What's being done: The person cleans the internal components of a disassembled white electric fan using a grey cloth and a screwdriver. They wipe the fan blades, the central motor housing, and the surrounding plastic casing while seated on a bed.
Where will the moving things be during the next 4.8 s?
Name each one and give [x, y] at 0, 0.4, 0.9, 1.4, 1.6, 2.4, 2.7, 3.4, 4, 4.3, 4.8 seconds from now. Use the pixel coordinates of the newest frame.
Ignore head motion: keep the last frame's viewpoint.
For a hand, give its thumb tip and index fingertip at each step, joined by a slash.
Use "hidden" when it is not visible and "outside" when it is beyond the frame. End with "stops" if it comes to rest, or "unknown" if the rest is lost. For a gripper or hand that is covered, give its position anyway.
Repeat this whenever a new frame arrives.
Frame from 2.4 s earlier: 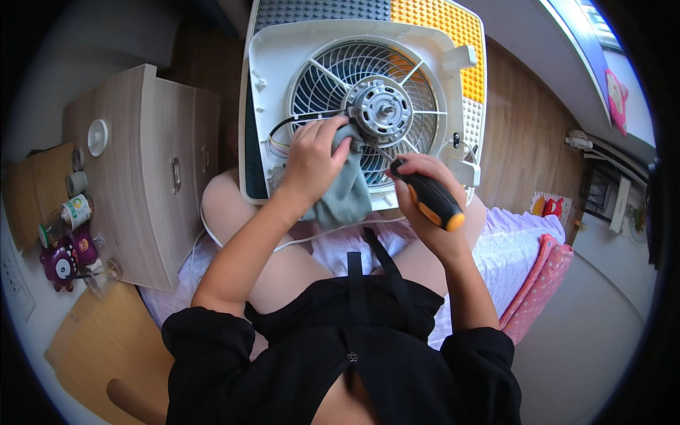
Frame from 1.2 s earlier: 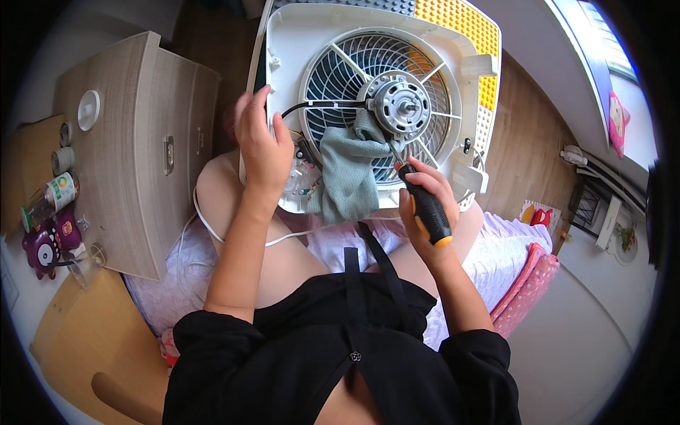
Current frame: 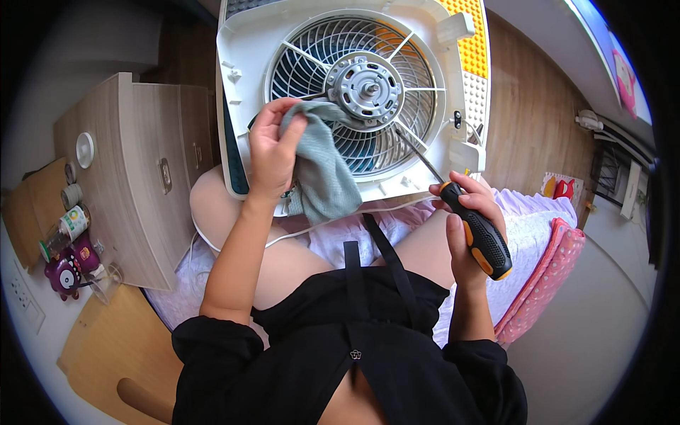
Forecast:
grey cloth: [322, 165] [301, 161] [333, 187] [336, 179] [335, 180] [334, 180] [333, 179] [334, 179] [328, 173] [342, 167] [318, 185]
black and orange screwdriver: [457, 202] [460, 203] [414, 239] [415, 190] [397, 176] [391, 171] [404, 189] [389, 210] [384, 224] [392, 231] [449, 234]
left hand: [301, 115]/[298, 99] [258, 134]/[265, 114] [330, 182]/[338, 170] [325, 167]/[330, 157] [323, 169]/[327, 157] [323, 167]/[326, 153] [323, 167]/[326, 153] [323, 165]/[327, 151] [312, 149]/[315, 135] [308, 147]/[325, 134] [313, 188]/[310, 159]
right hand: [443, 215]/[460, 196] [453, 220]/[469, 200] [411, 258]/[422, 233] [410, 200]/[412, 180] [388, 180]/[388, 161] [381, 174]/[378, 152] [394, 197]/[397, 176] [382, 212]/[375, 204] [374, 238]/[378, 229] [392, 248]/[399, 224] [469, 254]/[470, 225]

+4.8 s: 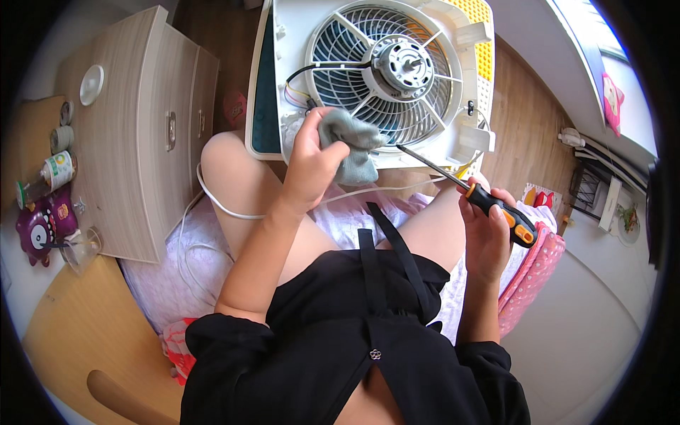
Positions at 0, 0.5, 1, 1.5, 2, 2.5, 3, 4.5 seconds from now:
grey cloth: [353, 143] [368, 136] [415, 150] [466, 204] [479, 233] [400, 147] [422, 143] [376, 135]
black and orange screwdriver: [475, 195] [492, 189] [490, 157] [541, 205] [555, 217] [497, 185] [532, 175] [457, 136]
left hand: [347, 147]/[349, 117] [369, 117]/[381, 110] [379, 153]/[383, 127] [428, 211]/[425, 197] [461, 239]/[465, 229] [405, 136]/[399, 134] [413, 131]/[417, 126] [378, 90]/[364, 81]
right hand: [494, 211]/[492, 188] [494, 203]/[501, 187] [461, 145]/[466, 146] [517, 201]/[519, 195] [537, 219]/[536, 209] [483, 174]/[498, 159] [543, 201]/[545, 173] [448, 149]/[457, 122]

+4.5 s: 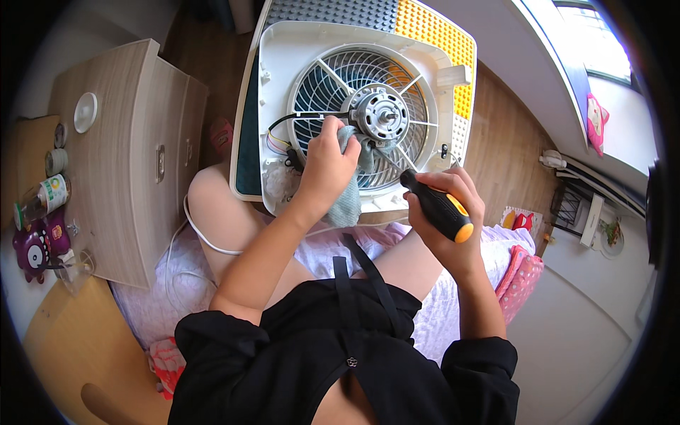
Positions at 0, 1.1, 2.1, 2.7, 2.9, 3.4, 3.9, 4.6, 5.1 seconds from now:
grey cloth: [351, 181] [351, 183] [351, 169] [347, 171] [340, 169] [348, 168] [344, 165] [338, 163] [344, 165]
black and orange screwdriver: [422, 192] [408, 175] [414, 193] [387, 199] [364, 196] [388, 192] [385, 189] [364, 190] [391, 189]
left hand: [355, 137]/[342, 127] [351, 133]/[340, 120] [268, 108]/[265, 92] [287, 80]/[274, 58] [264, 93]/[256, 65] [261, 96]/[258, 67] stops
right hand: [413, 203]/[423, 180] [395, 184]/[402, 163] [401, 197]/[412, 177] [375, 203]/[381, 182] [358, 198]/[359, 180] [375, 192]/[383, 172] [367, 188]/[375, 173] [355, 184]/[356, 170] [371, 190]/[377, 170]

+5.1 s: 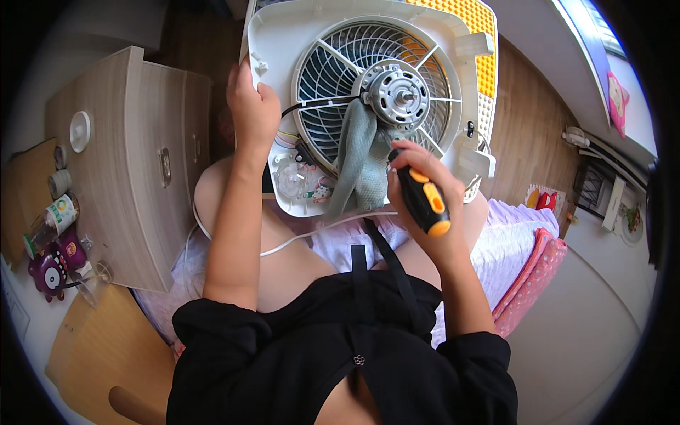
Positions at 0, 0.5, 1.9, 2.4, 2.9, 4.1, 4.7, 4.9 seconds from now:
grey cloth: [361, 159] [383, 159] [371, 166] [400, 154] [391, 147] [400, 253] [424, 258] [407, 250]
black and orange screwdriver: [414, 186] [436, 191] [410, 190] [457, 201] [452, 190] [448, 273] [474, 254] [456, 239]
left hand: [262, 82]/[257, 53] [386, 163]/[380, 144] [370, 150]/[371, 129] [395, 168]/[400, 153] [387, 176]/[396, 167] [407, 270]/[415, 255] [391, 275]/[395, 262] [385, 260]/[382, 251]
right hand: [392, 186]/[398, 165] [418, 187]/[425, 170] [391, 182]/[398, 161] [438, 198]/[446, 180] [441, 195]/[448, 177] [425, 278]/[436, 251] [453, 270]/[458, 257] [437, 257]/[442, 245]

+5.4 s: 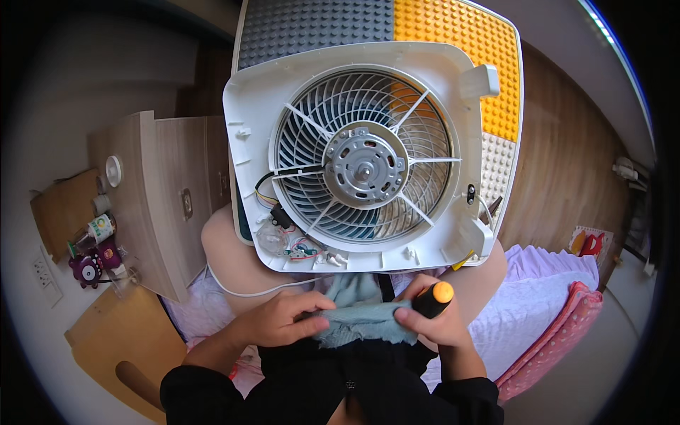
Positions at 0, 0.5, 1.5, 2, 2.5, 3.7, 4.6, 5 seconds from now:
grey cloth: [361, 317] [357, 254] [346, 237] [334, 233] [325, 228] [346, 241] [200, 340] [196, 342]
black and orange screwdriver: [428, 302] [472, 299] [392, 279] [404, 261] [383, 252] [408, 248] [382, 251] [391, 240]
white fan housing with motor: [361, 159] [361, 159] [361, 159] [362, 158] [365, 158] [353, 161] [361, 151] [362, 141]
left hand: [326, 327]/[329, 317] [318, 240]/[332, 245] [315, 217]/[313, 198] [254, 193]/[235, 167] [257, 195]/[241, 168] [345, 206]/[336, 187] [152, 338]/[162, 332] [153, 341]/[158, 336]
right hand: [394, 318]/[404, 307] [457, 311]/[467, 263] [375, 283]/[384, 254] [384, 265]/[394, 238] [369, 259]/[378, 231] [413, 260]/[416, 234] [359, 243]/[373, 244] [381, 224]/[380, 229]

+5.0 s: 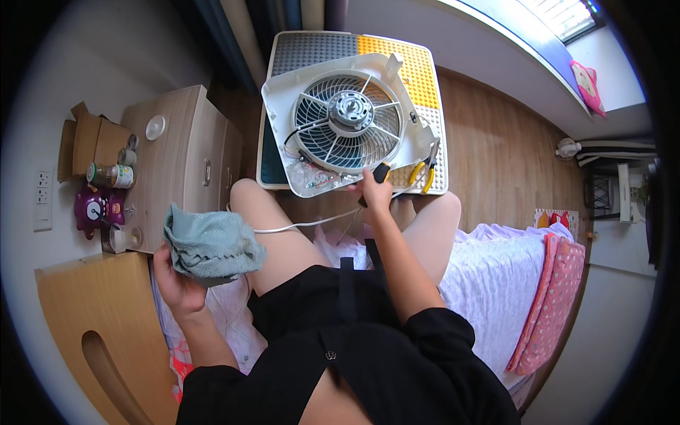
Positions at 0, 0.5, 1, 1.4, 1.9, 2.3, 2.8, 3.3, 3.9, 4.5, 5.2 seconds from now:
grey cloth: [212, 244] [216, 251] [270, 211] [333, 174] [323, 164] [316, 155] [321, 153] [322, 156] [322, 156] [317, 150] [322, 160]
black and orange screwdriver: [373, 184] [406, 167] [423, 146] [420, 159] [393, 155] [394, 144] [361, 156] [337, 163] [338, 173] [334, 160] [336, 172]
left hand: [161, 244]/[175, 227] [173, 243]/[187, 229] [244, 206]/[252, 198] [307, 184]/[316, 177] [319, 177]/[325, 164] [318, 164]/[319, 147] [320, 153]/[327, 139] [326, 137]/[321, 131] [321, 136]/[316, 127] [311, 127]/[311, 124] [322, 142]/[324, 136]
right hand: [364, 170]/[364, 178] [395, 157]/[394, 161] [407, 140]/[413, 145] [404, 176]/[386, 148] [374, 173]/[377, 150] [396, 147]/[400, 144] [353, 174]/[357, 151] [333, 178]/[329, 155] [334, 186]/[326, 170] [329, 175]/[323, 157] [332, 187]/[327, 169]

